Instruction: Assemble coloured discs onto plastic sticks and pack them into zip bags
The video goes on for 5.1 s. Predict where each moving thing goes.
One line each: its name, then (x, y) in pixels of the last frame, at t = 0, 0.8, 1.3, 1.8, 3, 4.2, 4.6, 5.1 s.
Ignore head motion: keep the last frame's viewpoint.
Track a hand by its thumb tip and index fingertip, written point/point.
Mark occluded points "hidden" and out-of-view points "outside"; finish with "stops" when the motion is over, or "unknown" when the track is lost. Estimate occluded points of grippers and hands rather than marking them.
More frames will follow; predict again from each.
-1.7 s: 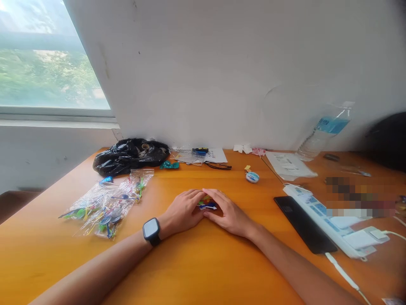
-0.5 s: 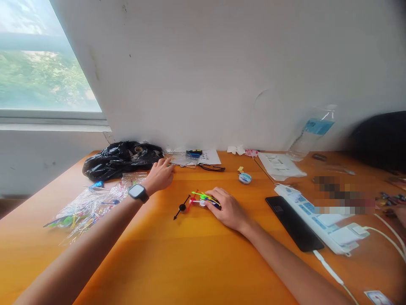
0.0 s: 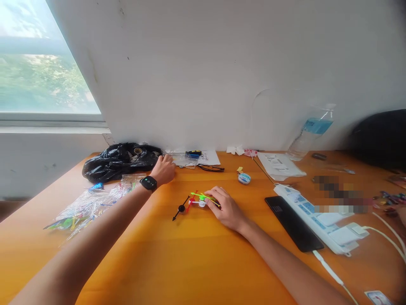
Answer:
clear zip bag: (180, 159) (186, 147) (186, 146) (181, 175) (192, 166) (165, 155) (173, 158) (184, 166)
black stick with disc: (181, 208) (181, 208) (181, 208) (181, 208) (181, 208) (175, 208) (182, 169) (191, 168)
left hand: (173, 171)/(174, 170) (171, 151)/(171, 146) (173, 162)/(174, 147) (172, 174)/(174, 162) (187, 180)/(189, 148) (170, 170)/(167, 153) (174, 173)/(173, 152) (186, 179)/(187, 154)
right hand: (207, 199)/(203, 196) (205, 168)/(209, 157) (190, 162)/(193, 165) (196, 159)/(198, 159) (199, 166)/(200, 155) (180, 206)/(179, 208) (187, 167)/(185, 172) (198, 165)/(193, 168)

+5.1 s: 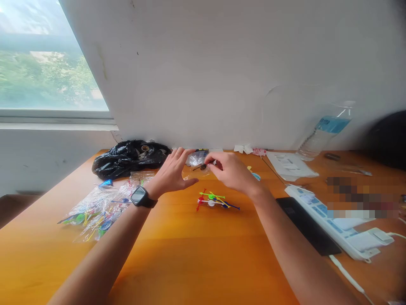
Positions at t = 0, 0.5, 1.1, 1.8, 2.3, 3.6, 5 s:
clear zip bag: (196, 165) (197, 166) (192, 157) (189, 158) (168, 145) (197, 180) (196, 181)
black stick with disc: (203, 167) (198, 173) (186, 172) (187, 177) (178, 164) (186, 194) (184, 197)
red stick with disc: (200, 201) (200, 201) (200, 201) (200, 201) (199, 201) (207, 165) (190, 190)
left hand: (197, 178)/(198, 152) (202, 182)/(200, 152) (202, 176)/(193, 142) (188, 176)/(190, 172) (177, 160)/(182, 150) (194, 195)/(201, 181) (191, 191)/(199, 181)
right hand: (210, 164)/(204, 167) (208, 167)/(203, 170) (202, 165)/(202, 167) (218, 156)/(213, 154) (207, 194)/(203, 195) (215, 158)/(212, 160) (205, 161)/(204, 166)

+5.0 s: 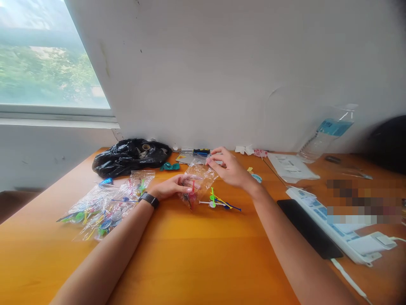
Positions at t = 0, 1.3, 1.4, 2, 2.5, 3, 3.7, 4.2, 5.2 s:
clear zip bag: (199, 181) (195, 184) (195, 183) (197, 184) (199, 184) (199, 186) (196, 185) (196, 189) (195, 193)
black stick with disc: (187, 197) (193, 198) (193, 198) (194, 198) (196, 199) (199, 202) (195, 203) (193, 204) (183, 208)
red stick with disc: (193, 191) (196, 195) (197, 195) (198, 194) (200, 193) (200, 193) (198, 192) (195, 199) (187, 205)
green stick with disc: (213, 197) (210, 195) (210, 194) (221, 165) (208, 161) (206, 171) (194, 184) (191, 188) (190, 194)
yellow stick with disc: (219, 201) (219, 201) (219, 201) (219, 201) (219, 201) (219, 201) (219, 201) (219, 201) (219, 182)
left hand: (193, 191)/(201, 181) (195, 199)/(204, 186) (196, 199)/(204, 186) (198, 197)/(205, 183) (202, 198)/(207, 182) (202, 200)/(209, 186) (192, 190)/(202, 185) (196, 198)/(203, 185) (195, 197)/(201, 188)
right hand: (208, 161)/(206, 166) (217, 190)/(212, 191) (217, 189)/(213, 189) (228, 163)/(225, 162) (215, 155)/(214, 155) (209, 160)/(205, 161) (197, 176)/(200, 178) (207, 167)/(204, 167) (221, 185)/(225, 185)

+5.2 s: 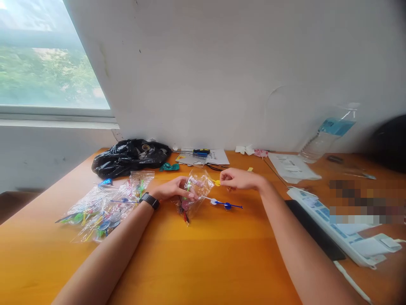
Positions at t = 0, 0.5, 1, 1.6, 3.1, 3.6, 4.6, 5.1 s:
clear zip bag: (193, 194) (193, 195) (192, 196) (192, 195) (192, 199) (192, 199) (184, 179) (193, 189)
red stick with disc: (185, 206) (185, 206) (185, 214) (185, 211) (186, 211) (186, 212) (191, 207) (194, 204)
green stick with disc: (189, 195) (190, 194) (187, 198) (184, 203) (184, 200) (184, 201) (182, 184) (191, 200)
yellow stick with disc: (218, 183) (212, 164) (201, 188) (187, 200) (189, 203) (189, 202) (186, 186) (197, 202)
white stick with disc: (213, 201) (213, 201) (213, 201) (213, 201) (204, 172) (198, 187) hidden hidden
blue stick with disc: (227, 206) (227, 206) (227, 206) (227, 206) (227, 206) (227, 206) (222, 185) (223, 150)
left hand: (194, 198)/(200, 189) (195, 197)/(200, 191) (196, 198)/(198, 192) (192, 187)/(197, 182) (194, 173)/(197, 183) (195, 173)/(196, 185) (192, 166)/(190, 168) (200, 165)/(197, 168)
right hand: (220, 186)/(224, 185) (216, 161)/(219, 166) (209, 178)/(204, 184) (214, 175)/(213, 177) (203, 169)/(202, 164) (198, 173)/(198, 173) (217, 183)/(222, 188) (228, 141)/(225, 143)

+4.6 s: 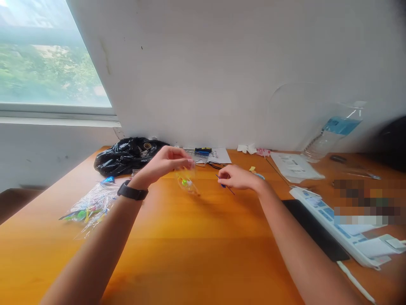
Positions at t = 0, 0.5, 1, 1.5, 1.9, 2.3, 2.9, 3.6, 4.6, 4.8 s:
clear zip bag: (187, 177) (197, 188) (200, 195) (198, 194) (199, 187) (200, 190) (198, 185) (208, 212) (207, 221) (207, 220)
black stick with disc: hidden hidden hidden hidden hidden hidden hidden (208, 225) (207, 238) (207, 239)
green stick with disc: (185, 182) (194, 198) (198, 205) (197, 204) (196, 200) (195, 196) (194, 192) (204, 215) (202, 226) (202, 226)
yellow stick with disc: (190, 185) (201, 200) (206, 209) (204, 206) (204, 202) (203, 199) (203, 195) (216, 214) (215, 227) (215, 227)
white stick with disc: hidden hidden hidden hidden hidden hidden hidden (206, 208) (206, 217) (206, 217)
blue stick with disc: (225, 184) (230, 148) (202, 181) (205, 195) (203, 190) (204, 195) (203, 188) (209, 209) (212, 219) (211, 218)
left hand: (195, 164)/(193, 167) (203, 164)/(200, 166) (206, 175)/(205, 176) (201, 175)/(205, 174) (194, 183)/(199, 154) (194, 194)/(204, 172) (196, 171)/(193, 173) (201, 188)/(197, 190) (191, 180)/(195, 191) (199, 194)/(197, 194)
right hand: (220, 182)/(225, 187) (232, 139)/(229, 141) (204, 170)/(194, 172) (205, 192)/(208, 192) (209, 186)/(207, 192) (210, 185)/(208, 190) (206, 175)/(208, 172) (213, 187)/(214, 182) (221, 186)/(219, 194) (219, 189)/(218, 194)

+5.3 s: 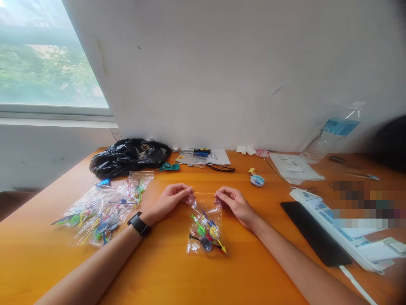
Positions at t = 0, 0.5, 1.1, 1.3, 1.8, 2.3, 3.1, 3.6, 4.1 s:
clear zip bag: (206, 225) (206, 221) (207, 221) (206, 221) (206, 222) (204, 221) (210, 239) (209, 233) (208, 225)
black stick with disc: (206, 244) (207, 237) (207, 237) (208, 237) (208, 240) (204, 240) (211, 259) (211, 251) (209, 241)
green stick with disc: (200, 231) (202, 226) (202, 225) (202, 225) (202, 228) (200, 227) (206, 243) (204, 238) (203, 229)
yellow stick with disc: (214, 231) (215, 226) (215, 225) (215, 225) (215, 228) (213, 229) (221, 246) (218, 238) (217, 230)
white stick with disc: (204, 221) hidden hidden hidden hidden hidden (209, 234) hidden hidden
blue stick with disc: (210, 224) (210, 218) (210, 218) (210, 218) (210, 220) (209, 221) (216, 236) (214, 229) (212, 221)
left hand: (196, 189)/(194, 196) (198, 200)/(197, 192) (197, 197)/(197, 196) (196, 197)/(196, 197) (193, 195)/(194, 194) (192, 191)/(196, 193) (206, 204)/(204, 199) (204, 201)/(200, 204) (202, 196)/(198, 197)
right hand: (217, 192)/(217, 197) (217, 194)/(210, 194) (215, 197)/(212, 197) (216, 195)/(213, 194) (218, 193)/(217, 192) (219, 195)/(217, 196) (207, 205)/(209, 208) (212, 200)/(210, 202) (215, 198)/(211, 194)

